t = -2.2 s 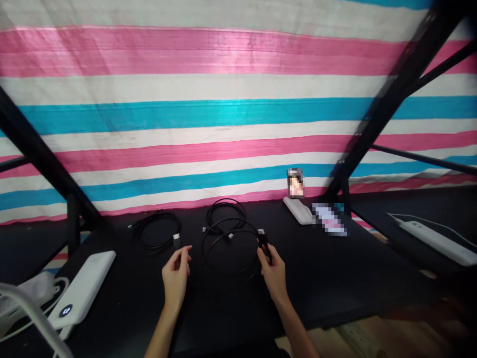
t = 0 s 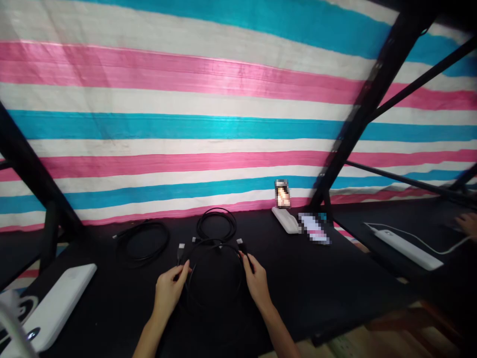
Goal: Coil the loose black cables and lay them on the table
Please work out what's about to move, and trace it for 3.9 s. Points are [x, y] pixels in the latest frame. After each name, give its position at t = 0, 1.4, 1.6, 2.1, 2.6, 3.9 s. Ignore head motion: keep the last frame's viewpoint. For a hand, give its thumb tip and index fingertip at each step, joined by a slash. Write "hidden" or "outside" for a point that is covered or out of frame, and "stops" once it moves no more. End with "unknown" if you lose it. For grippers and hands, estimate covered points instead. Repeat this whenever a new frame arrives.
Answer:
black cable with silver plugs: [215, 274] [221, 275] [232, 267] [227, 269] [224, 272] [220, 274]
left hand: [191, 265]/[192, 271] [184, 261]/[188, 266] [183, 262]/[187, 265] [180, 262]/[183, 272] [187, 264]/[191, 268] [200, 273]/[198, 271]
right hand: [243, 256]/[237, 253] [247, 256]/[245, 256] [263, 252]/[258, 254] [254, 255]/[255, 251] [252, 256]/[251, 252] [248, 255]/[244, 253]

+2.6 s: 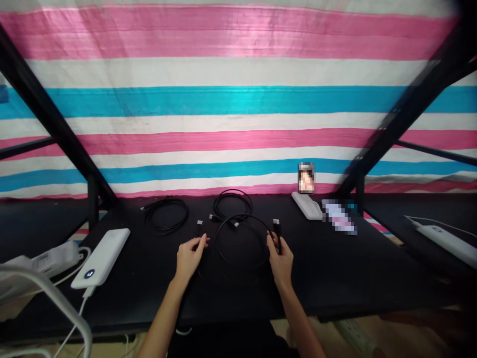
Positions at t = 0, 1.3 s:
left hand: [206, 238]/[209, 242] [217, 247]/[216, 246]

